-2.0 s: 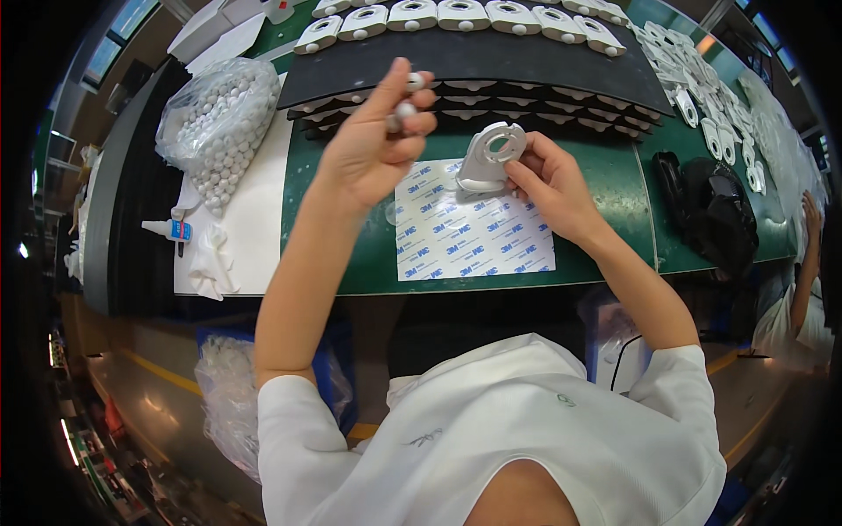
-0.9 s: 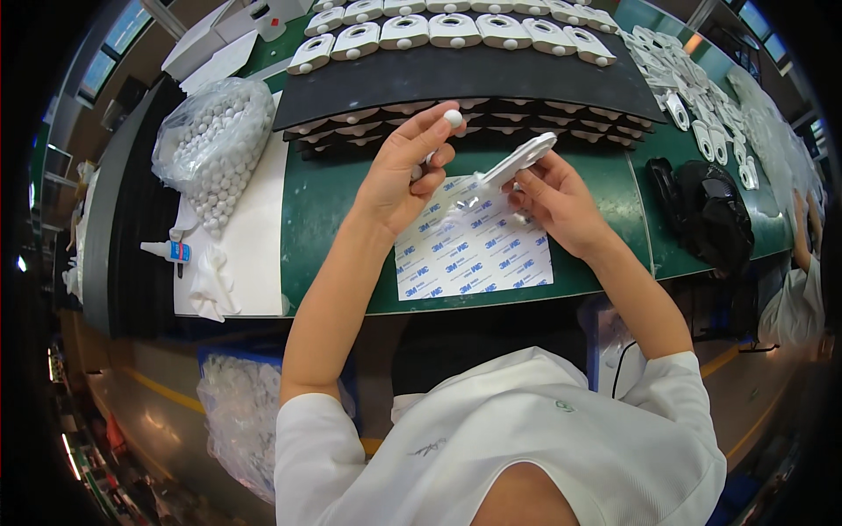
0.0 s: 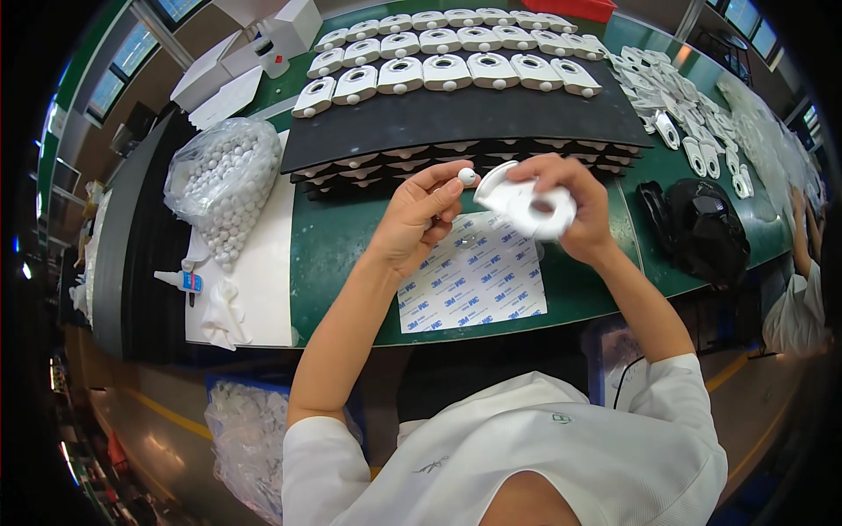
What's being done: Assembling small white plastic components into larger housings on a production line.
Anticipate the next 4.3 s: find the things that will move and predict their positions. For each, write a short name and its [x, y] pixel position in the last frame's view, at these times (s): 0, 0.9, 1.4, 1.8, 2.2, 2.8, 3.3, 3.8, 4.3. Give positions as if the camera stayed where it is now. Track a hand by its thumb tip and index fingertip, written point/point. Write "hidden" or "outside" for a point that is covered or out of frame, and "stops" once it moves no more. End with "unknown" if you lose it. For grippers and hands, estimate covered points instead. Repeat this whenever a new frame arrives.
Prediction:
white plastic housing: [526, 204] [527, 178] [506, 169] [634, 59] [602, 77] stops
white plastic housing: hidden hidden hidden hidden hidden hidden [661, 128] [687, 135] [479, 209]
handful of small white balls: hidden hidden [425, 202] [421, 211] [425, 210] [420, 211] [416, 214] [413, 213] [408, 208]
left hand: [462, 182]/[468, 167] [475, 193]/[476, 204] [431, 164]/[437, 196] [428, 163]/[440, 180] [439, 177]/[447, 175] [436, 183]/[442, 174] [433, 190]/[439, 169] [414, 161]/[437, 172] [426, 161]/[433, 149]
right hand: [529, 206]/[537, 191] [525, 184]/[521, 166] [521, 184]/[503, 189] [641, 72]/[644, 59] [604, 66]/[603, 64] [595, 69]/[603, 54] [656, 142]/[670, 127] [680, 140]/[682, 132] [500, 219]/[494, 208]

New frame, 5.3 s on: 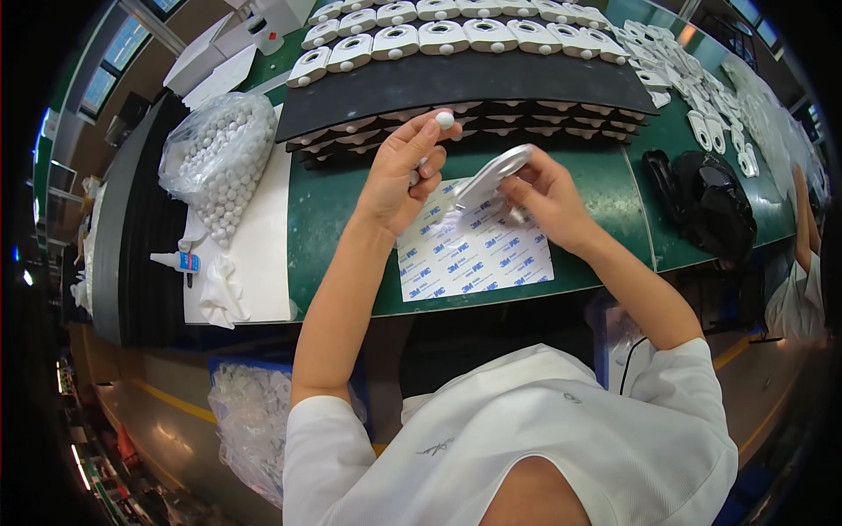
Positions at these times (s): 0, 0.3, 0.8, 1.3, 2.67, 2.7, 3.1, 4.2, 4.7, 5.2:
white plastic housing: [492, 178] [534, 144] [508, 187] [522, 129] [311, 110] [306, 112] [300, 108] stops
white plastic housing: hidden hidden hidden hidden hidden hidden hidden [682, 122] [688, 86] [658, 149]
left hand: [434, 124]/[447, 119] [456, 140]/[463, 134] [457, 148]/[462, 128] [474, 157]/[470, 136] [437, 121]/[459, 126] [436, 122]/[456, 127] [445, 145]/[449, 127] [423, 147]/[423, 122] [388, 120]/[422, 142] [420, 119]/[443, 122]
right hand: [505, 183]/[498, 171] [533, 158]/[517, 144] [530, 188]/[535, 187] [525, 141]/[515, 124] [314, 96]/[324, 85] [310, 97]/[320, 87] [311, 97]/[334, 93] [697, 144]/[684, 98] [690, 115]/[685, 58] [679, 150]/[677, 143]

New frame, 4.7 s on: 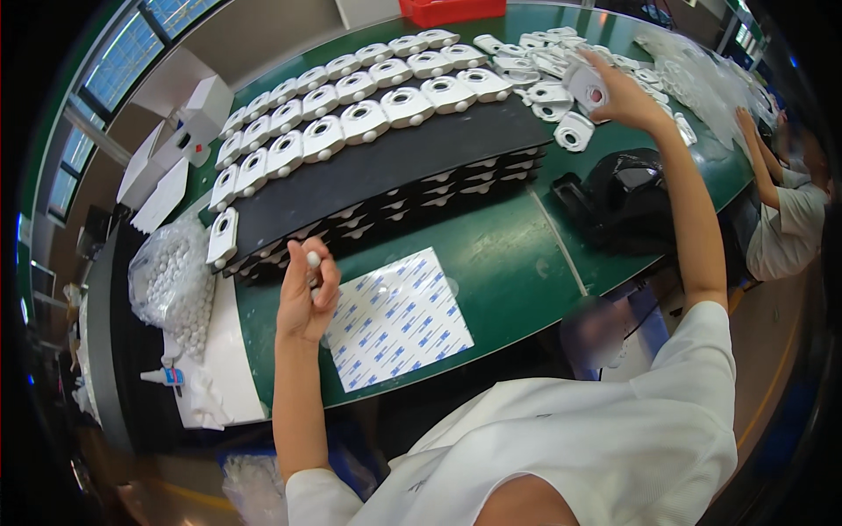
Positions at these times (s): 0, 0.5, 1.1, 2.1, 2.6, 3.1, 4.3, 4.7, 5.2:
white plastic housing: [588, 87] [551, 183] [389, 269] [393, 268] [415, 231] [415, 233] [265, 201] [257, 217] [256, 218]
handful of small white balls: [316, 283] [320, 281] [324, 281] [330, 288] hidden hidden hidden [338, 278] [335, 290]
left hand: [288, 241]/[321, 253] [311, 236]/[334, 230] [319, 237]/[341, 224] [341, 247]/[347, 224] [375, 264]/[378, 240] [380, 268]/[382, 245] [332, 241]/[363, 233] [349, 256]/[360, 234] [347, 259]/[352, 239]
right hand: [598, 117]/[579, 56] [577, 174]/[575, 166] [415, 267]/[407, 257] [410, 264]/[400, 253] [426, 232]/[411, 221] [425, 233]/[411, 220] [284, 193]/[285, 161] [257, 210]/[274, 189] [540, 77]/[535, 72]

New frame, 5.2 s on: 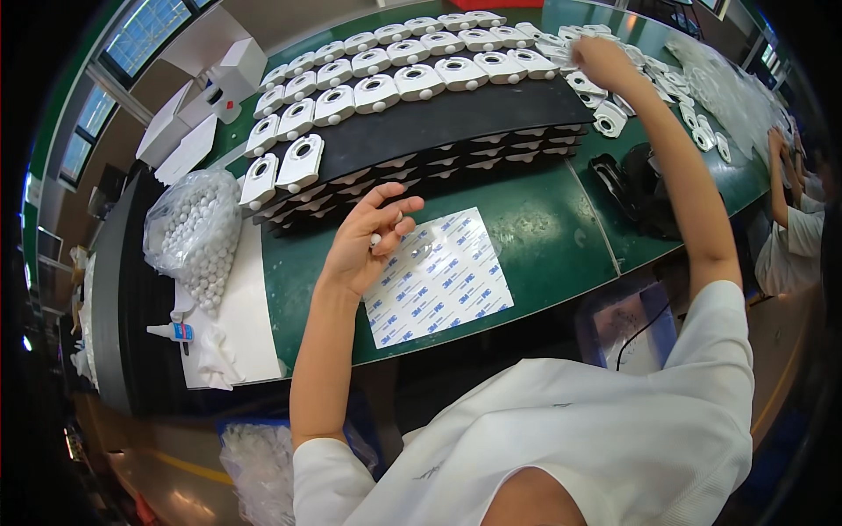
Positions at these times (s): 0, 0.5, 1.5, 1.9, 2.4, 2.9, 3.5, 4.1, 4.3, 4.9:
white plastic housing: [609, 120] [612, 110] [425, 232] [429, 234] [465, 186] [453, 235] [469, 182] [445, 189] [371, 146] [340, 143]
left hand: [393, 210]/[399, 191] [360, 184]/[380, 191] [372, 186]/[379, 177] [378, 187]/[385, 167] [399, 197]/[403, 197] [404, 203]/[409, 181] [429, 216]/[423, 199] [450, 244]/[416, 229] [387, 198]/[345, 182] [310, 184]/[300, 179]
right hand: [581, 65]/[576, 60] [632, 122]/[623, 97] [446, 231]/[438, 223] [449, 231]/[443, 224] [471, 199]/[456, 189] [478, 230]/[476, 230] [475, 191]/[464, 173] [458, 201]/[441, 170] [406, 143]/[393, 110] [345, 134]/[354, 118]

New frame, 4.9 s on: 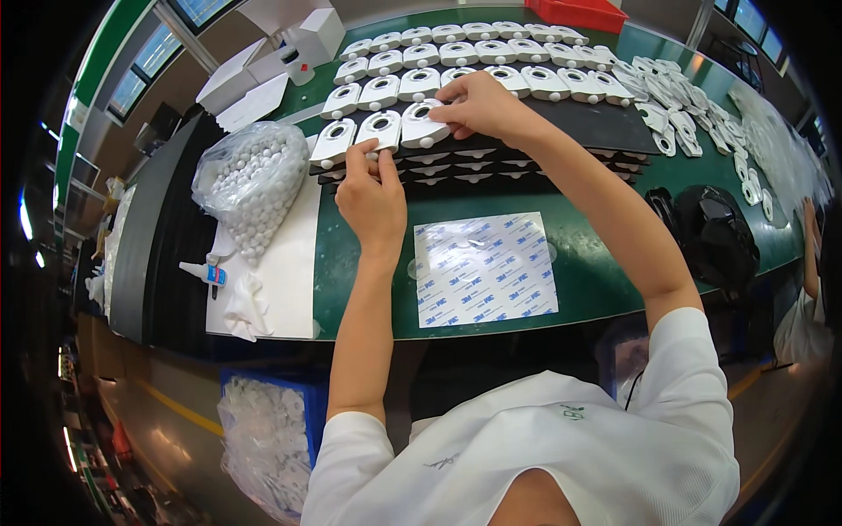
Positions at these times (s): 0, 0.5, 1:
left hand: [387, 155]/[376, 147] [407, 167]/[392, 145] [461, 195]/[466, 185]
right hand: [430, 114]/[438, 102] [495, 82]/[494, 71] [652, 128]/[657, 120]

